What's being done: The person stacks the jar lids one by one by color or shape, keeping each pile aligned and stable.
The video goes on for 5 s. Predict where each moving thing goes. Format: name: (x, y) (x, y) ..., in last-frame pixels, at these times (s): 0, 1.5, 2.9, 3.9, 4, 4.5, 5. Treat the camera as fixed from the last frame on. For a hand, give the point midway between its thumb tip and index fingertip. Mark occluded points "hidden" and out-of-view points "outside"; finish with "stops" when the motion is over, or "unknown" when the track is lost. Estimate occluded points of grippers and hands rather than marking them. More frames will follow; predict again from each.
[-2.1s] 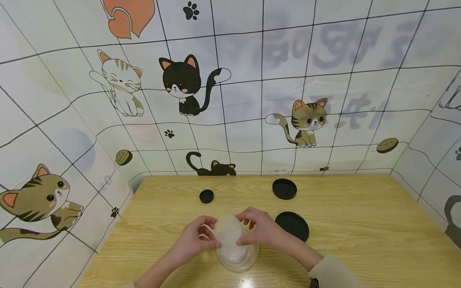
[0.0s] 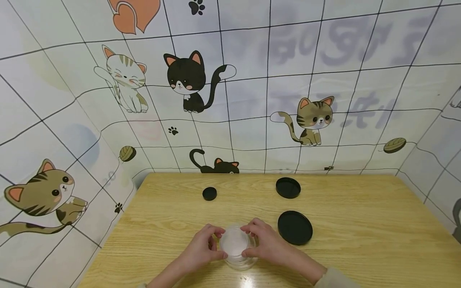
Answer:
large black jar lid: (295, 227) (295, 227) (296, 228) (296, 229) (297, 229) (301, 242) (305, 249)
left hand: (230, 244) (267, 227) (288, 225) (288, 229) (288, 229) (293, 243) (296, 251)
right hand: (243, 243) (288, 216) (310, 230) (308, 231) (308, 232) (314, 243) (317, 250)

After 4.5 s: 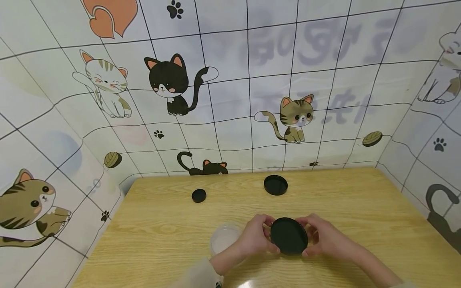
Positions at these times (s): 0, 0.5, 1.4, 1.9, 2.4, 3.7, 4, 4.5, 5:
left hand: (281, 238) (285, 245) (278, 234) (274, 197) (275, 174) (265, 183) (266, 184) (269, 187) (272, 192)
right hand: (301, 237) (304, 243) (302, 237) (303, 202) (293, 176) (290, 183) (288, 183) (286, 186) (285, 189)

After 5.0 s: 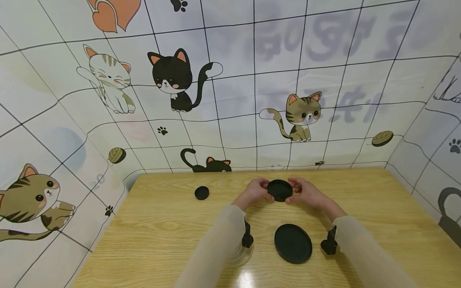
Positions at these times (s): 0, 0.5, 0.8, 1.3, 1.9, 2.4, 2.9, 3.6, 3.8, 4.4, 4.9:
medium black jar lid: (280, 190) (280, 191) (281, 192) (286, 197) (289, 213) (291, 226) (293, 236) (292, 238) stops
left hand: (276, 191) (276, 193) (278, 195) (282, 197) (284, 214) (286, 227) (287, 238) (287, 240) stops
right hand: (290, 189) (288, 191) (290, 193) (296, 197) (300, 215) (302, 228) (305, 238) (304, 240) (304, 241) (302, 243) (300, 242)

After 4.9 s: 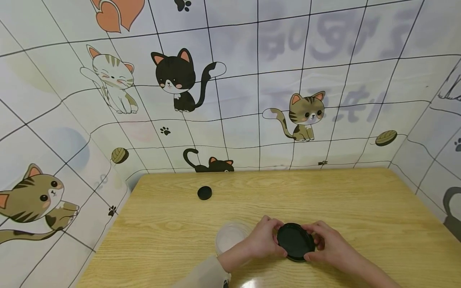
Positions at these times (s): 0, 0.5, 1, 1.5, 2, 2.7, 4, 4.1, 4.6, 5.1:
left hand: (289, 242) (289, 242) (289, 242) (287, 233) (267, 211) (222, 196) (196, 196) (196, 196) (198, 195) (200, 195)
right hand: (304, 242) (304, 243) (303, 243) (303, 236) (287, 215) (253, 189) (230, 197) (228, 197) (219, 191) (216, 191)

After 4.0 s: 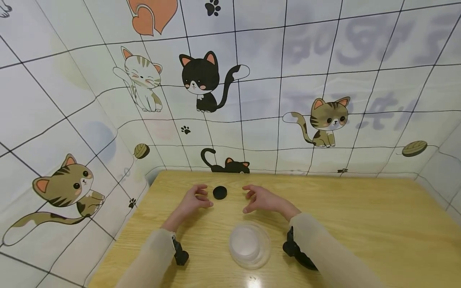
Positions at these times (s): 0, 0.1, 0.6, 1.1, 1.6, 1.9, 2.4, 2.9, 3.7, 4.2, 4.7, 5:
small black jar lid: (220, 192) (220, 192) (220, 192) (220, 192) (220, 192) (220, 192) (221, 194) (221, 195) (225, 200) (237, 198) (251, 201) (257, 203)
left hand: (212, 195) (212, 195) (214, 194) (215, 195) (216, 195) (218, 195) (219, 197) (220, 199) (225, 203) (236, 200) (249, 203) (256, 206)
right hand: (245, 199) (243, 198) (234, 192) (231, 192) (229, 193) (228, 194) (229, 194) (229, 196) (232, 200) (244, 199) (258, 203) (264, 205)

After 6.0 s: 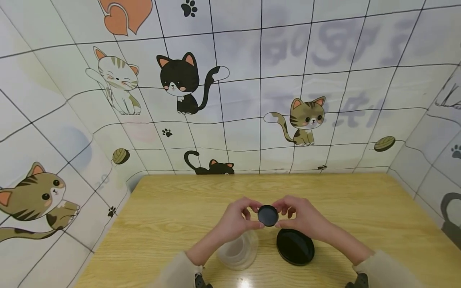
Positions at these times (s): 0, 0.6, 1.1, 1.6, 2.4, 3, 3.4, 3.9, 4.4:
small black jar lid: (268, 215) (279, 222) (283, 228) (286, 235) (289, 240) stops
left hand: (267, 217) (277, 225) (282, 229) (285, 236) (287, 241) (289, 243) stops
right hand: (276, 218) (287, 225) (291, 230) (293, 236) (296, 243) stops

